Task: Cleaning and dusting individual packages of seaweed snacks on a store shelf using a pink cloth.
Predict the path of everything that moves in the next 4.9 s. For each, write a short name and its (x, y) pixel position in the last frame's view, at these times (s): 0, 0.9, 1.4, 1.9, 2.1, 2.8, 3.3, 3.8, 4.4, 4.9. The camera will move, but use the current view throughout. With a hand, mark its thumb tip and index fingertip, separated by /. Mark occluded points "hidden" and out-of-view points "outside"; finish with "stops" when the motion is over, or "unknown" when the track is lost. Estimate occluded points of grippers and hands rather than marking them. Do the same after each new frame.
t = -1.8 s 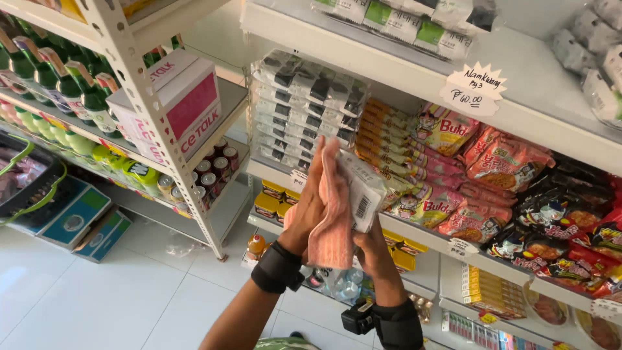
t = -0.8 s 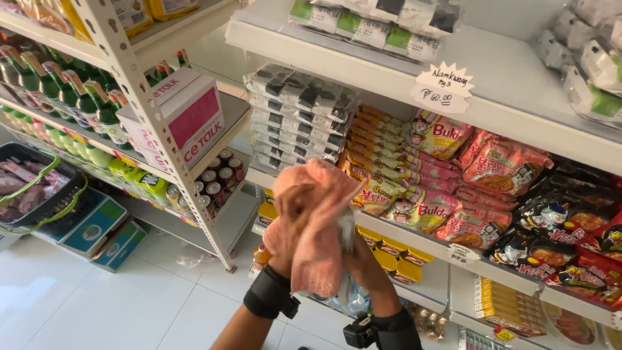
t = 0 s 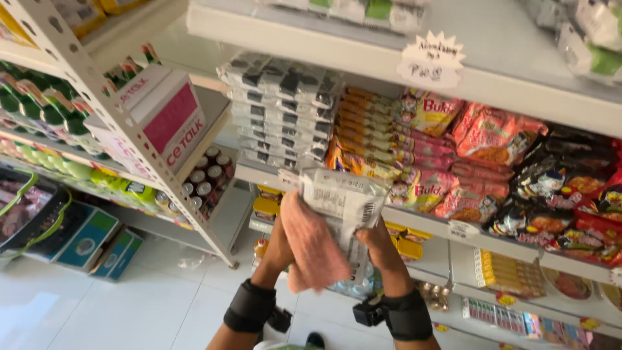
pink cloth: (311, 243) (250, 204) (243, 200) (254, 203) (255, 192) (270, 198) (300, 190) (346, 176) (342, 167) (337, 163)
green and white seaweed three-pack: (342, 216) (332, 232) (320, 245) (331, 247) (320, 243) (319, 207) (339, 170) (377, 154) (371, 150) (378, 148)
left hand: (307, 225)/(295, 194) (254, 241)/(263, 213) (251, 230)/(260, 194) (269, 226)/(269, 189) (276, 215)/(271, 177) (266, 190)/(256, 170) (298, 187)/(289, 169) (340, 161)/(337, 147) (337, 160)/(341, 146) (329, 167)/(335, 145)
right hand: (361, 231)/(359, 196) (338, 210)/(310, 198) (306, 235)/(284, 208) (336, 225)/(311, 223) (337, 228)/(322, 220) (378, 183)/(363, 175) (378, 190)/(414, 157) (412, 175)/(451, 146) (413, 170)/(424, 148) (402, 166)/(407, 147)

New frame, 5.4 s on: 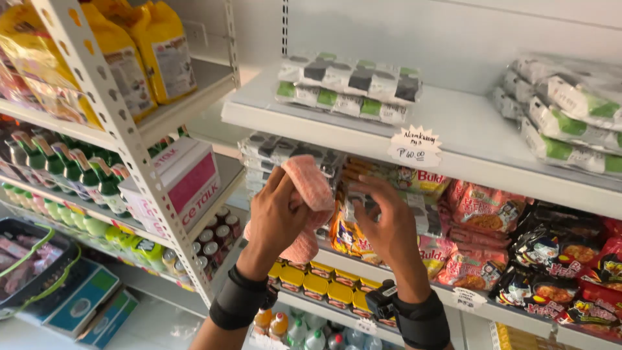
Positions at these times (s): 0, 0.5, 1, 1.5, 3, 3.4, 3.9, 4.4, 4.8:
pink cloth: (307, 199) (298, 145) (302, 121) (247, 120) (292, 241) (324, 249) (273, 218) (277, 226) (279, 228)
green and white seaweed three-pack: (350, 76) (350, 76) (357, 93) (305, 56) (308, 226) (280, 241) (321, 242) (318, 238) (322, 236)
left hand: (303, 198)/(306, 168) (301, 93)/(296, 75) (297, 57)/(295, 63) (234, 66)/(233, 71) (307, 243)/(293, 206) (331, 252)/(320, 217) (288, 215)/(281, 194) (291, 234)/(288, 222) (287, 235)/(285, 219)
right hand: (356, 203)/(354, 186) (344, 105)/(350, 86) (377, 86)/(399, 83) (361, 57)/(389, 31) (324, 252)/(334, 227) (326, 263)/(335, 230) (342, 258)/(347, 228) (338, 252)/(342, 227) (343, 249)/(347, 225)

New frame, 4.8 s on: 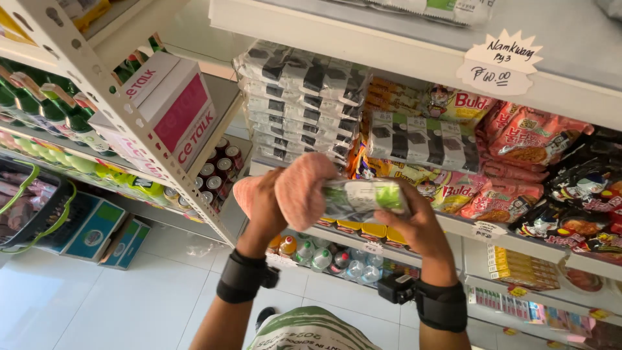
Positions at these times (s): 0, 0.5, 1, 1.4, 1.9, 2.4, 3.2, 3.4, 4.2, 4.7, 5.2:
pink cloth: (296, 191) (306, 201) (298, 213) (291, 207) (333, 240) (345, 251) (321, 233) (294, 231) (279, 182) (258, 185) (239, 206)
green and white seaweed three-pack: (350, 198) (352, 195) (360, 171) (359, 168) (367, 227) (376, 250) (385, 226) (359, 216) (329, 206) (315, 205) (316, 187)
left hand: (307, 198)/(303, 179) (313, 205)/(309, 191) (295, 206)/(292, 191) (305, 215)/(298, 194) (353, 258)/(346, 203) (385, 247)/(374, 206) (340, 256)/(328, 214) (309, 246)/(297, 218) (319, 222)/(313, 180) (285, 206)/(278, 169) (250, 205)/(257, 188)
right hand: (378, 216)/(380, 184) (365, 216)/(371, 184) (379, 192)/(394, 161) (372, 183)/(384, 160) (388, 213)/(372, 179) (381, 248)/(370, 209) (438, 219)/(412, 187) (421, 217)/(423, 179) (321, 214)/(338, 189) (339, 209)/(349, 185) (373, 197)/(380, 175)

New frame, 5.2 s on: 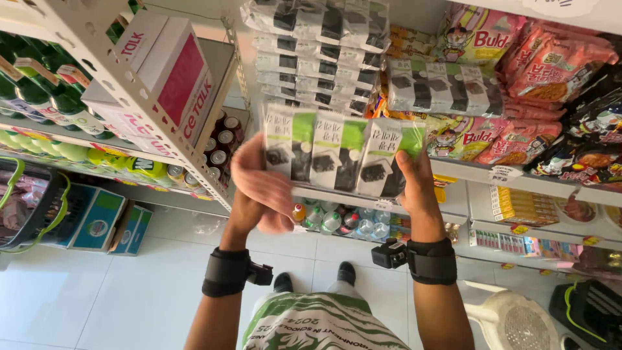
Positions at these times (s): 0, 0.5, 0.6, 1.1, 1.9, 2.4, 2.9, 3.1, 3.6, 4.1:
pink cloth: (260, 183) (348, 165) (369, 159) (386, 115) (377, 121) (348, 163) (303, 190) (298, 170) (269, 74) outside
green and white seaweed three-pack: (342, 153) (424, 112) (448, 104) (470, 61) (457, 72) (445, 80) stops
left hand: (273, 181)/(275, 162) (366, 152)/(356, 125) (385, 144)/(375, 117) (386, 108)/(377, 107) (377, 122)/(367, 112) (356, 158)/(344, 144) (309, 191)/(297, 168) (308, 172)/(289, 143) (291, 83)/(277, 36) outside
right hand: (401, 156)/(401, 132) (461, 152)/(493, 118) (476, 147)/(515, 107) (501, 105)/(525, 76) (486, 117)/(511, 83) (481, 134)/(503, 101) (471, 136)/(492, 108) (453, 137)/(472, 109) (470, 103)/(502, 46) outside

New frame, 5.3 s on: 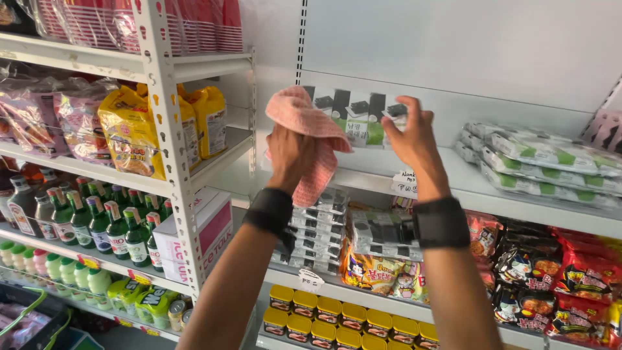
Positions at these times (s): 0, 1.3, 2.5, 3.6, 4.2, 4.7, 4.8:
pink cloth: (309, 136) (304, 266) (271, 269) (303, 253) (306, 256) (301, 288) (296, 277)
green and white seaweed three-pack: (354, 119) (352, 286) (328, 272) (327, 245) (334, 253) (330, 261) (326, 266)
left hand: (306, 133)/(300, 120) (336, 288)/(330, 260) (283, 262)/(279, 247) (314, 255)/(315, 227) (319, 263)/(317, 233) (308, 310)/(308, 270) (303, 291)/(300, 252)
right hand: (381, 126)/(399, 105) (363, 307)/(359, 275) (375, 276)/(370, 265) (324, 260)/(336, 234) (331, 280)/(334, 249) (340, 267)/(349, 239) (333, 271)/(340, 242)

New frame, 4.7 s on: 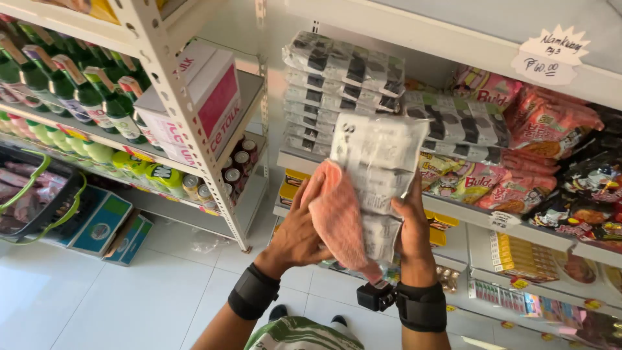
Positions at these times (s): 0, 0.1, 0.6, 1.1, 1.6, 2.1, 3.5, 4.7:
pink cloth: (338, 216) (335, 206) (337, 213) (341, 202) (321, 201) (295, 165) (395, 188) (429, 203)
green and white seaweed three-pack: (375, 180) (369, 185) (388, 171) (384, 169) (368, 163) (354, 170) (437, 194) (497, 144)
left hand: (346, 242)/(349, 194) (343, 224)/(342, 172) (355, 246)/(361, 196) (349, 222)/(353, 185) (329, 183)/(322, 161) (332, 186)/(323, 161) (403, 189)/(401, 162) (437, 202)/(427, 167)
right hand: (396, 201)/(410, 156) (386, 205)/(395, 158) (399, 190)/(425, 151) (411, 171)/(424, 139) (423, 179)/(446, 155) (394, 189)/(407, 160) (463, 208)/(480, 148) (559, 159)/(558, 147)

